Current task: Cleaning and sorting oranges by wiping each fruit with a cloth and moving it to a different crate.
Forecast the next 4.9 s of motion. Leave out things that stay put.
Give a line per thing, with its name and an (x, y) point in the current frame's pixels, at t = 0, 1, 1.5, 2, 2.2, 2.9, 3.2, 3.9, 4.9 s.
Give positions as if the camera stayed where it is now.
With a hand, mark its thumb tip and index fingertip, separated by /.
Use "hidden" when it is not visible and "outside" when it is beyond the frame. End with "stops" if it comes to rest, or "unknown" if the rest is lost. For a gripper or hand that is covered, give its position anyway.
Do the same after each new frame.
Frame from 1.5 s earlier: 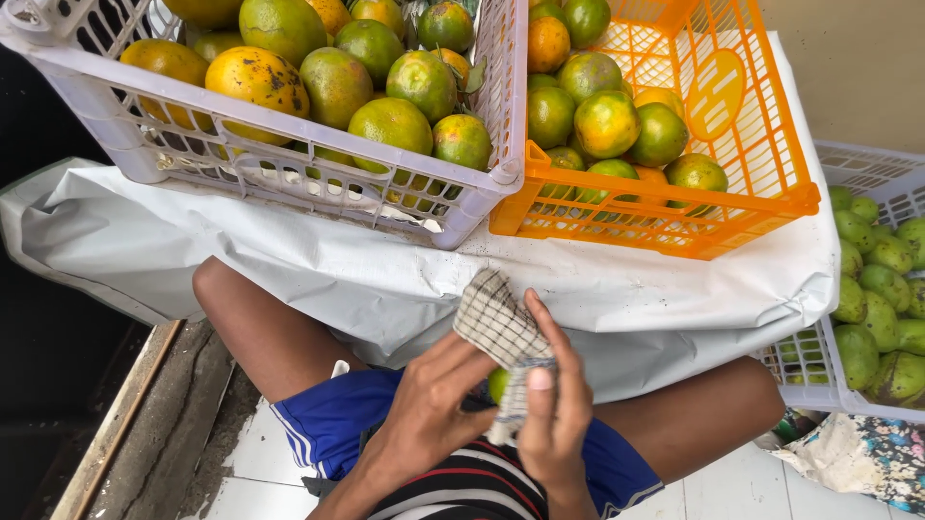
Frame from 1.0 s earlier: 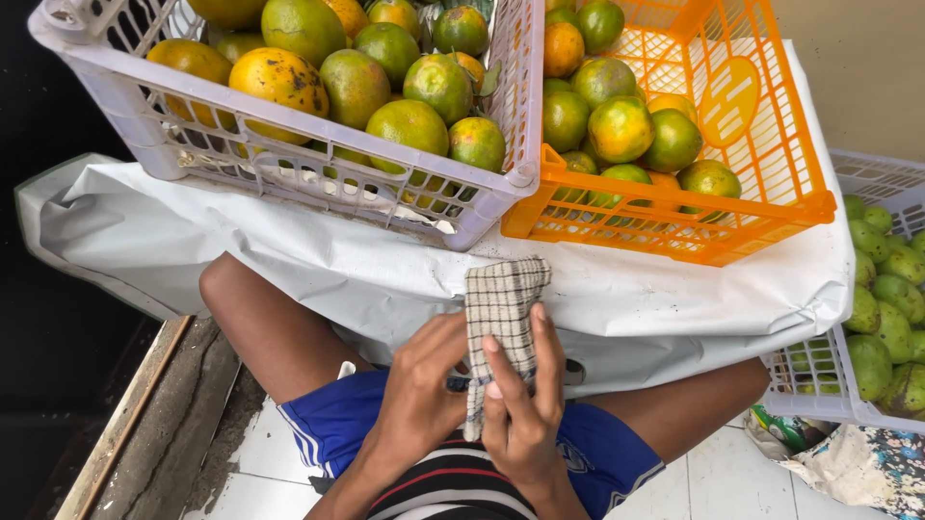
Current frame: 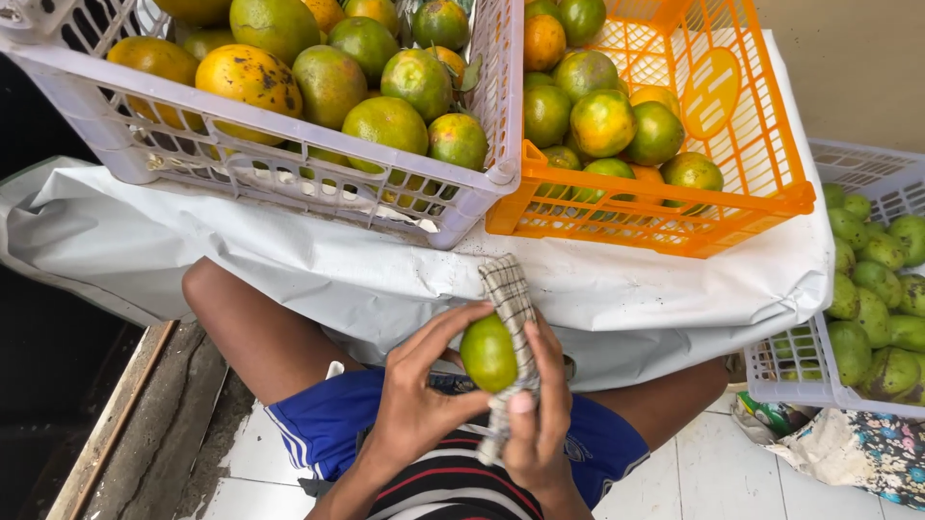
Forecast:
checkered cloth: (512, 325) (513, 333) (496, 330) (517, 317) (495, 309) (503, 300) (507, 316) (513, 332) (518, 299)
green orange with a brown scar: (490, 352) (522, 409) (507, 402) (502, 386) (512, 381) (501, 362) (483, 359) (481, 357) (516, 353)
left hand: (511, 386)/(489, 311) (520, 467)/(521, 359) (513, 452)/(510, 366) (514, 432)/(503, 346) (522, 433)/(502, 340) (512, 406)/(493, 320) (501, 377)/(491, 320) (497, 382)/(488, 314) (527, 403)/(505, 313)
right hand: (524, 397)/(532, 332) (580, 392)/(538, 339) (553, 379)/(514, 335) (540, 394)/(529, 339) (575, 370)/(529, 317) (550, 372)/(527, 317) (494, 388)/(492, 346) (518, 406)/(513, 342) (566, 359)/(540, 311)

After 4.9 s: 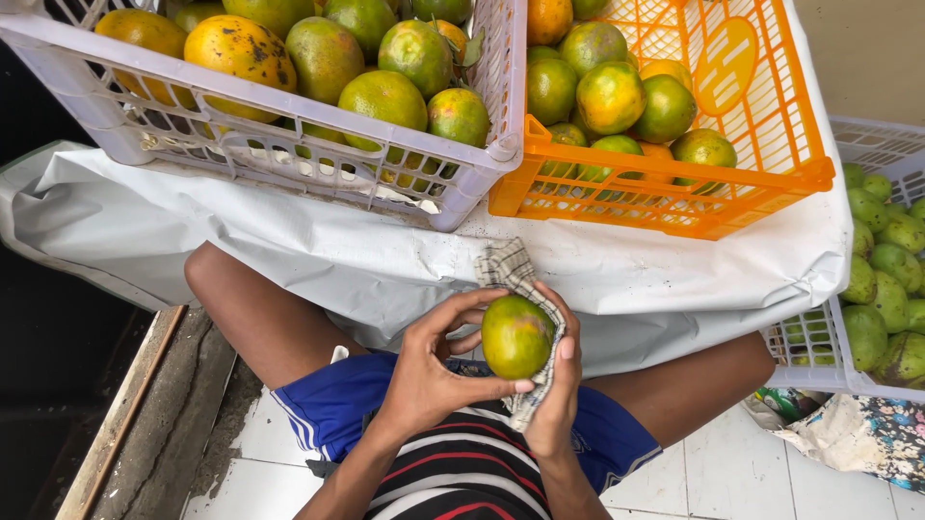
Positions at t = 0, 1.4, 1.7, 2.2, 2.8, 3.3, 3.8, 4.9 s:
checkered cloth: (520, 282) (539, 402) (548, 400) (506, 393) (531, 286) (526, 296) (516, 299) (802, 50)
green orange with a brown scar: (517, 337) (523, 355) (532, 356) (504, 309) (511, 353) (504, 348) (495, 358) outside
left hand: (529, 386)/(507, 296) (515, 385)/(515, 328) (522, 392)/(528, 329) (514, 351)/(488, 279) (525, 398)/(518, 315) (518, 368)/(511, 314) (515, 391)/(505, 318) outside
right hand: (569, 342)/(544, 294) (565, 375)/(571, 335) (564, 347)/(562, 307) (537, 348)/(527, 312) (544, 350)/(530, 299) (511, 362)/(525, 301) (507, 372)/(513, 305) (764, 121)/(792, 80)

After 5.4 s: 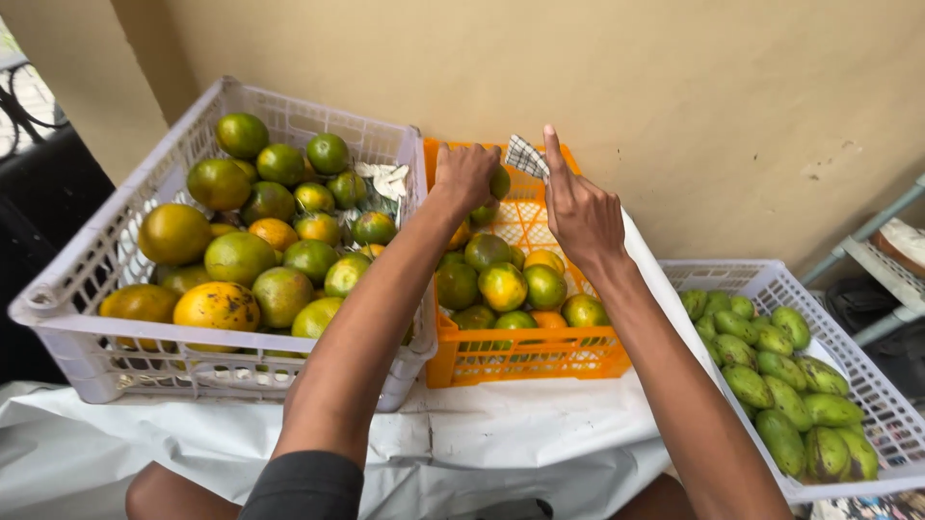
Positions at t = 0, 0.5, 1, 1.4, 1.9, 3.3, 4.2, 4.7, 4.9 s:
checkered cloth: (526, 157) (530, 165) (526, 185) (534, 183) (541, 202) (553, 244) (544, 202) (504, 240) (502, 242)
green orange with a brown scar: (496, 181) (512, 219) (510, 221) (510, 221) (510, 232) (500, 231) stops
green orange: (543, 286) (543, 286) (543, 286) (543, 286) (543, 286) (538, 277) (542, 245) stops
left hand: (490, 209)/(491, 160) (524, 235)/(500, 209) (525, 233)/(493, 208) (529, 230)/(491, 203) (509, 212)/(485, 207) (509, 273)/(470, 239) (508, 276)/(465, 238) (500, 260)/(460, 253) (501, 261)/(464, 251)
right hand: (559, 181)/(549, 131) (557, 188)/(549, 137) (550, 200)/(534, 172) (557, 207)/(529, 194) (556, 221)/(550, 227) (522, 288)/(560, 275) (563, 227)/(561, 223) (478, 291)/(507, 264) (480, 296)/(508, 266)

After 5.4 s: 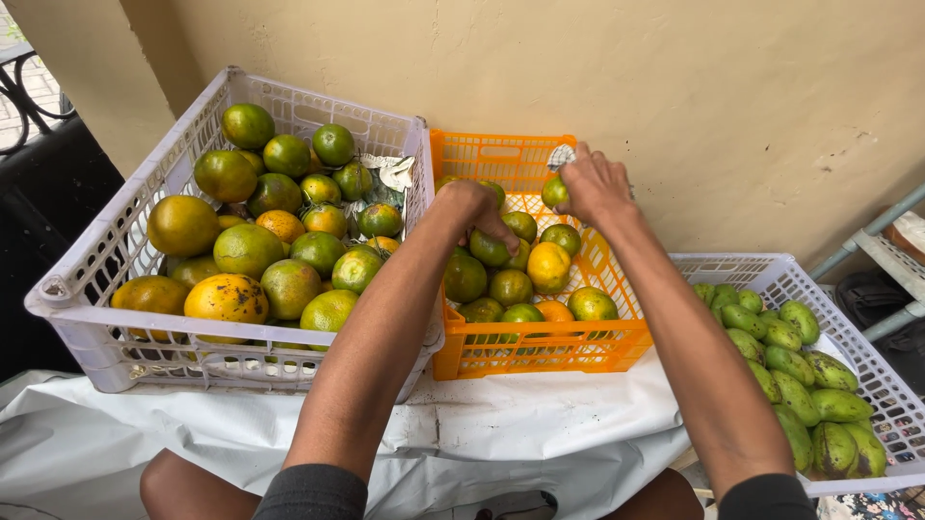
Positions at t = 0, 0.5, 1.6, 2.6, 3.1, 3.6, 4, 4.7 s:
checkered cloth: (561, 156) (547, 179) (554, 162) (547, 162) (555, 202) (536, 230) (565, 144) (535, 153)
green orange with a brown scar: (517, 227) (506, 217) (525, 201) (520, 204) (516, 226) (516, 226) (516, 226) (523, 196)
yellow-green orange: (556, 192) (544, 209) stops
yellow orange: (548, 266) (548, 266) (548, 266) (548, 266) (548, 266) (541, 264) (555, 183) (542, 183)
dull green orange: (488, 247) (516, 246) stops
left hand: (515, 261)/(475, 241) (522, 233)/(497, 204) (522, 192)/(530, 184) (507, 186)/(519, 183) (487, 285)/(483, 250) (453, 306)/(464, 266) (484, 283)/(471, 258) (507, 195)/(520, 179)
right hand: (560, 211)/(568, 185) (545, 223)/(558, 204) (557, 195)/(565, 181) (544, 194)/(548, 183) (562, 251)/(556, 225) (559, 292)/(542, 245) (564, 222)/(558, 174) (558, 178)/(545, 168)

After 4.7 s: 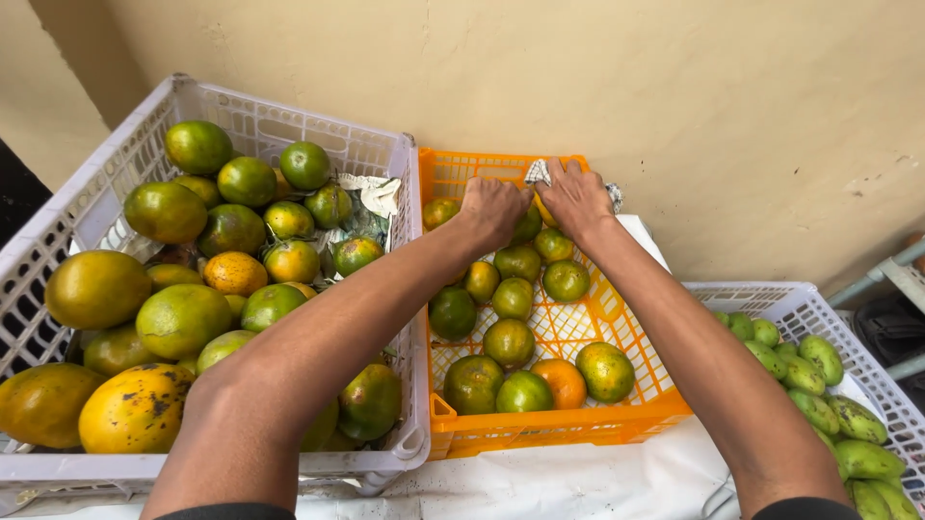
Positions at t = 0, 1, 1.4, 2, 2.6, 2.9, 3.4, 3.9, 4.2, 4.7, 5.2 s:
checkered cloth: (538, 172) (523, 222) (529, 231) (554, 231) (629, 268) (581, 247) (578, 246) (593, 351) (573, 350) (569, 354) (545, 295)
green orange with a brown scar: (523, 222) (497, 235) (505, 235) (499, 241) hidden hidden hidden (502, 258) stops
green orange: (565, 280) (565, 280) (565, 280) (568, 284) (570, 317) stops
bright green orange: (523, 394) (523, 394) (523, 394) (523, 394) (523, 394) (523, 394) (523, 394) (523, 394) (521, 395) (530, 381) (545, 332)
left hand: (506, 221)/(520, 202) (481, 257)/(501, 219) (499, 256)/(503, 216) (497, 258)/(508, 217) (541, 286)/(532, 248) (569, 271)/(530, 251) (547, 268)/(531, 244) (524, 337)/(519, 315) (511, 333)/(513, 309) (503, 343)/(512, 316) (522, 348)/(518, 323)
right hand: (563, 201)/(548, 188) (544, 274)/(525, 244) (541, 295)/(533, 255) (566, 289)/(573, 254) (567, 336)/(570, 289) (583, 295)/(592, 258) (586, 284)/(584, 257) (568, 391)/(562, 353) (506, 382)/(534, 366) (513, 408)/(530, 365) (538, 358)/(549, 313)

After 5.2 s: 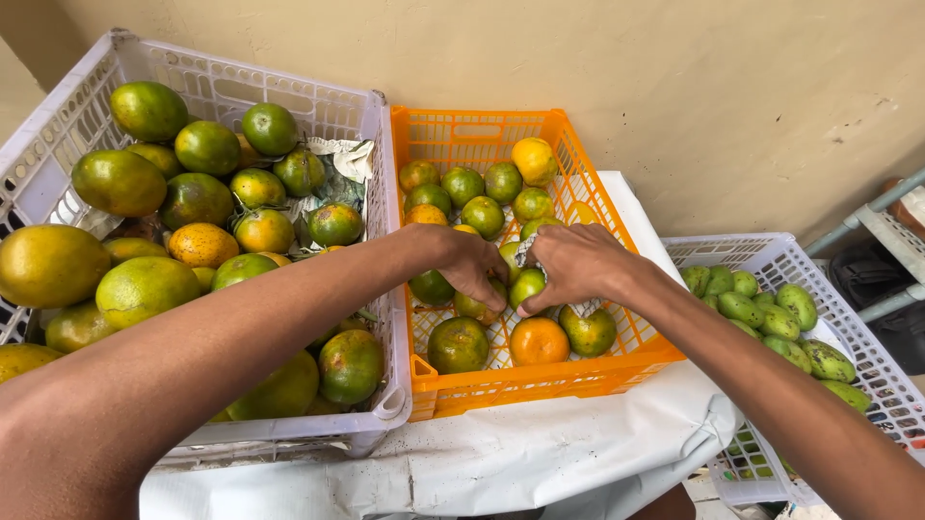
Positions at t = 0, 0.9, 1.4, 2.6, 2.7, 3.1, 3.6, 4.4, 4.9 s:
checkered cloth: (528, 251) (549, 257) (540, 264) (564, 274) (567, 253) (545, 179) (612, 196) (592, 191) (536, 169)
bright green orange: (529, 289) (547, 280) (533, 286) (531, 299) stops
left hand: (506, 307)/(502, 283) (526, 372)/(523, 319) (526, 344)/(548, 347) (468, 321)/(447, 302) (461, 296)/(446, 274) (462, 236)/(465, 209) (464, 259)/(491, 193) (505, 200)/(496, 161) (503, 198)/(494, 161)
right hand: (521, 315)/(532, 269) (552, 295)/(548, 263) (543, 298)/(531, 275) (574, 299)/(577, 285) (579, 275)/(581, 262) (549, 211)/(563, 202) (523, 234)/(559, 221) (513, 213)/(542, 195) (526, 211)/(541, 179)

